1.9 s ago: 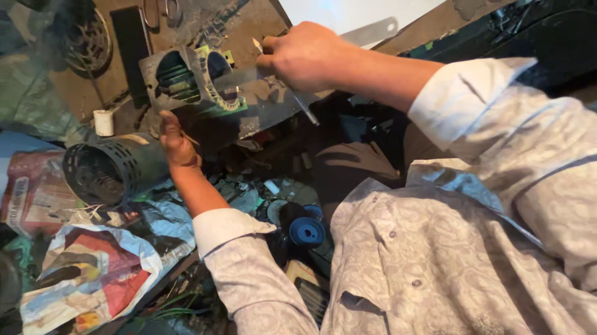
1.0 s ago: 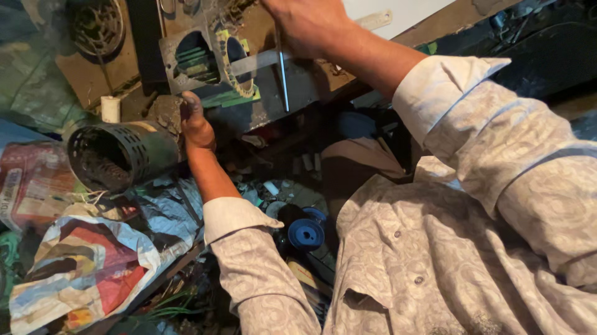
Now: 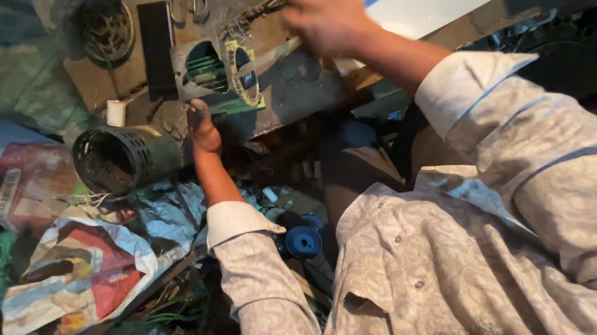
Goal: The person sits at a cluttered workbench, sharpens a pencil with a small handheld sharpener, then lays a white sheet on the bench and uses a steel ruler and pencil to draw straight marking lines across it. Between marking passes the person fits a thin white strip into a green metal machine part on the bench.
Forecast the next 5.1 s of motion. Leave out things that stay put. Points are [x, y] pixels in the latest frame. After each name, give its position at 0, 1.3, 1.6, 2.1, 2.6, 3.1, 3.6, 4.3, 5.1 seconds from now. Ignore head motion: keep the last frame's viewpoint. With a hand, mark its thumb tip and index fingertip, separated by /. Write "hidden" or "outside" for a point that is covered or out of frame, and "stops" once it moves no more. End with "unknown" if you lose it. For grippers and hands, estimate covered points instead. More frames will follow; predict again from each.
left hand: [207, 102]/[198, 82] [205, 110]/[196, 89] [204, 112]/[195, 91] [205, 119]/[197, 97] [206, 116]/[199, 94] [206, 119]/[199, 95] [207, 125]/[200, 100] [206, 123]/[192, 98] [207, 119]/[189, 100]

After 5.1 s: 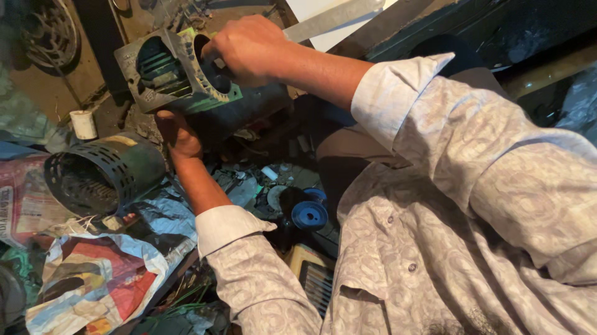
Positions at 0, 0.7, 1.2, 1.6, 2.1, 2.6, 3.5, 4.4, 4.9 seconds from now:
steel ruler: [297, 33] [293, 30] [385, 47] [392, 76] outside outside outside [396, 35] [394, 33]
pencil: [241, 4] [241, 4] [241, 4] [241, 4] outside outside [460, 46] [454, 112] [452, 115]
large white sheet: [326, 11] [326, 11] [326, 11] [326, 11] [326, 11] [326, 11] outside outside outside
left hand: [182, 115]/[159, 97] [185, 103]/[159, 90] [233, 113]/[207, 110] [308, 63]/[324, 62] outside outside [361, 56]/[348, 29] [355, 40]/[330, 11] outside
right hand: [230, 72]/[207, 56] [229, 67]/[202, 53] [330, 64]/[301, 37] [347, 87]/[323, 60] outside outside [412, 45]/[424, 6] [411, 88]/[420, 56] [409, 90]/[420, 57]

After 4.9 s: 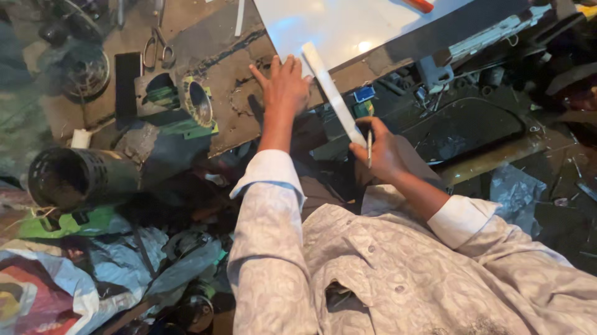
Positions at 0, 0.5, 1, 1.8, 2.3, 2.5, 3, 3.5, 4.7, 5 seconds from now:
steel ruler: [338, 104] [324, 132] [323, 128] [323, 126] [323, 127] [324, 127] [324, 127] [326, 126] [323, 135] [329, 127]
pencil: [369, 147] [353, 154] [330, 51] [325, 57] [324, 60] [324, 61] [325, 57] [305, 48] [346, 139] [360, 142]
large white sheet: [350, 23] [309, 42] stops
left hand: [310, 79]/[295, 58] [314, 104]/[295, 72] [315, 107]/[295, 71] [320, 112]/[298, 74] [320, 113]/[299, 75] [320, 113]/[298, 75] [320, 114]/[299, 74] [322, 112]/[300, 73] [317, 112]/[296, 76] [305, 100]/[287, 73]
right hand: [351, 146]/[358, 123] [335, 169]/[339, 144] [324, 78]/[327, 59] [329, 77]/[328, 61] [329, 78]/[329, 63] [330, 79]/[329, 64] [326, 73]/[329, 56] [317, 52]/[318, 55] [331, 156]/[336, 137] [340, 153]/[341, 136]

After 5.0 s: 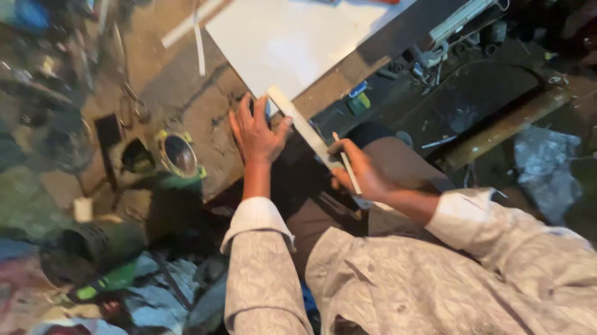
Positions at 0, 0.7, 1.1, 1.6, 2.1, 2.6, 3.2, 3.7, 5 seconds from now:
steel ruler: [317, 144] [373, 105] [364, 116] stops
pencil: [347, 165] [404, 128] [389, 140] [391, 150] [391, 154] [392, 152] [394, 149] [396, 149] [397, 153]
large white sheet: [294, 39] [296, 45] [274, 34] stops
left hand: [288, 119]/[262, 96] [240, 81]/[233, 87] [321, 90]/[302, 63] [348, 97]/[328, 58] [351, 99]/[330, 57] [353, 97]/[330, 53] [354, 97]/[331, 53] [355, 98]/[332, 53] [353, 100]/[333, 59]
right hand: [334, 169]/[331, 151] [389, 134]/[382, 121] [378, 142]/[370, 131] [376, 150]/[371, 137] [375, 152]/[371, 140] [376, 151]/[372, 137] [376, 149]/[373, 135] [378, 149]/[375, 135] [379, 153]/[376, 139]

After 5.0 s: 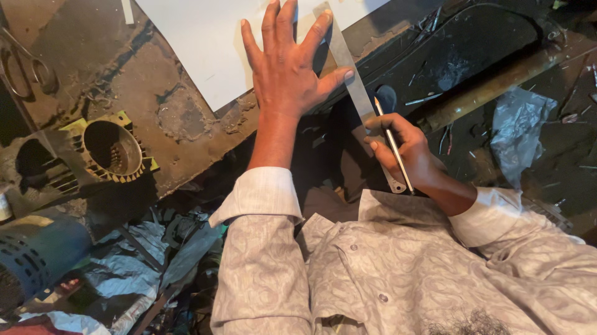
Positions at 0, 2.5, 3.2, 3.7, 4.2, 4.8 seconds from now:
steel ruler: [359, 97] [363, 100] [366, 108] [425, 83] [452, 102] [439, 104]
pencil: [394, 145] hidden [416, 145] [473, 146] [493, 160] [488, 161]
large white sheet: [229, 35] [229, 35] [229, 35] [229, 35] [229, 35] outside
red-handled paintbrush: [430, 5] [430, 5] [430, 5] [430, 5] outside [182, 25]
left hand: [348, 76]/[327, 16] [347, 72]/[328, 17] [343, 68]/[318, 8] [312, 27]/outside outside [166, 17]/[146, 33]

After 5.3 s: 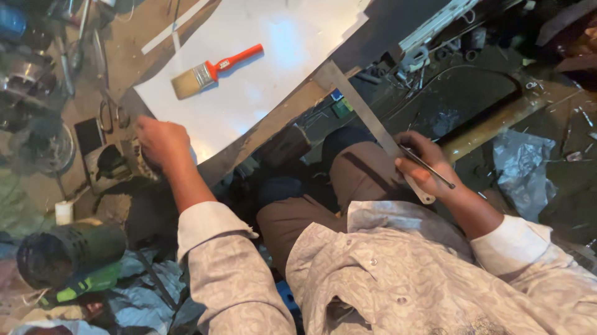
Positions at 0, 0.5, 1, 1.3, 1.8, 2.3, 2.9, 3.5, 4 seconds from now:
steel ruler: [379, 131] [378, 124] [357, 121] [350, 114] stops
pencil: [425, 166] [418, 155] [393, 145] [391, 145] [391, 145] [394, 148] stops
large white sheet: [252, 65] [247, 64] [230, 60] stops
left hand: [166, 119]/[152, 119] [305, 103]/[292, 74] [320, 94]/[304, 69] [335, 98]/[314, 64] stops
right hand: [399, 160]/[395, 143] [394, 154]/[387, 132] [376, 147]/[366, 127] [370, 144]/[362, 126] [367, 143]/[361, 126] [370, 146]/[363, 128] stops

